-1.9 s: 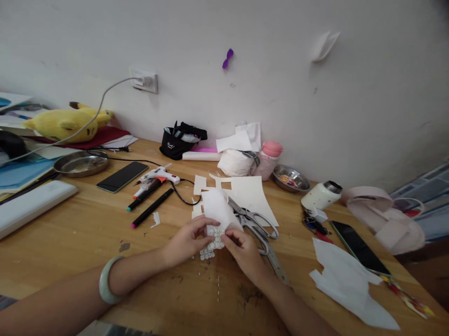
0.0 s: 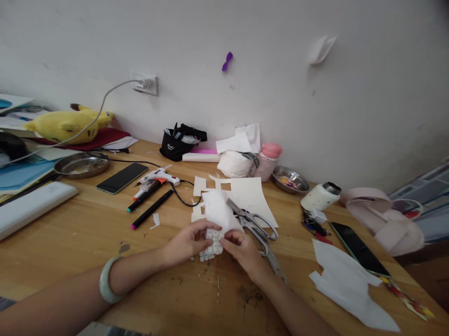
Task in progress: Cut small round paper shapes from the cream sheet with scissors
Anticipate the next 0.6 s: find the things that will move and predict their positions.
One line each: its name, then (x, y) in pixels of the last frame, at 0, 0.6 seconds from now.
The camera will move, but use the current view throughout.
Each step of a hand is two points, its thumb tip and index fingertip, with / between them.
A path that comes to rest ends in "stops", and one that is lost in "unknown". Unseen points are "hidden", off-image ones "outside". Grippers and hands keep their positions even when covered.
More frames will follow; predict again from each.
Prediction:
left hand: (214, 243)/(221, 231) (206, 237)/(217, 219)
right hand: (220, 239)/(223, 245) (251, 228)/(255, 221)

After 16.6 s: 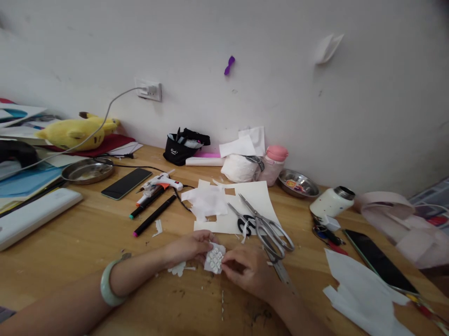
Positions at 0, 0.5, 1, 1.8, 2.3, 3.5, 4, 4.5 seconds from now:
left hand: (218, 248)/(217, 247) (219, 248)/(220, 250) (220, 254)/(220, 244) (221, 252)/(220, 247) (221, 252)/(219, 255) (220, 255)/(220, 244) (218, 253)/(220, 238) (220, 253)/(221, 234)
right hand: (225, 265)/(222, 265) (224, 259)/(224, 260) (223, 255)/(223, 254) (222, 252)/(224, 258) (221, 254)/(224, 260) (221, 253)/(224, 259) (221, 253)/(224, 257) (221, 256)/(223, 264)

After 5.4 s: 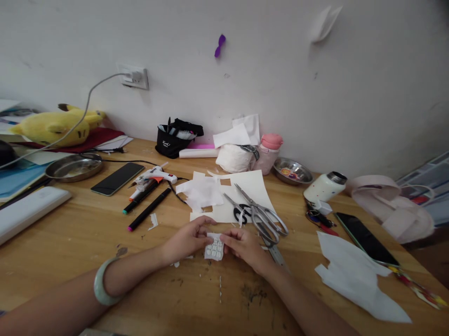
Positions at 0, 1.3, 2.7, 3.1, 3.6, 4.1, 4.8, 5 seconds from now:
scalloped paper cutout with drawn circles: (214, 249) (214, 250) (213, 249) (213, 249) (214, 250) (216, 244) (216, 237) (215, 235)
small white tissue square: (214, 246) (213, 248) (213, 247) (213, 247) (213, 247) (215, 242) (216, 235) (215, 236)
left hand: (216, 241)/(215, 227) (216, 250)/(218, 232) (215, 248)/(217, 237) (215, 232)/(216, 233) (214, 243)/(215, 234) (216, 241)/(212, 228) (217, 233)/(219, 228) (218, 236)/(222, 238)

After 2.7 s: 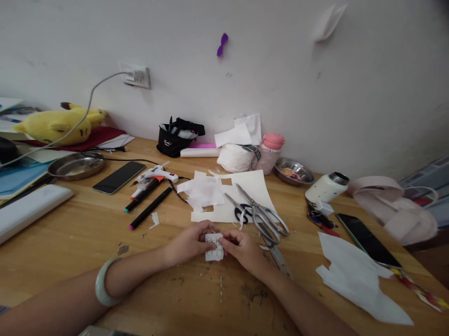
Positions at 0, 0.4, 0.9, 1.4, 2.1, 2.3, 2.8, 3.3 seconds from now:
scalloped paper cutout with drawn circles: (214, 248) (214, 248) (215, 249) (217, 244) (217, 237) (217, 234) (218, 242) (215, 234)
small white tissue square: (214, 246) (214, 246) (214, 246) (216, 241) (217, 235) (217, 235) (217, 240) (215, 233)
left hand: (216, 247)/(218, 236) (216, 231)/(217, 232) (215, 242)/(216, 233) (217, 241)/(213, 227) (218, 232)/(220, 227) (220, 235)/(223, 238) (222, 241)/(225, 244) (221, 232)/(218, 234)
right hand: (219, 238)/(221, 247) (219, 238)/(221, 247) (220, 239)/(221, 245) (220, 242)/(222, 247) (221, 236)/(220, 240) (221, 236)/(221, 242) (223, 233)/(223, 238) (234, 222)/(234, 225)

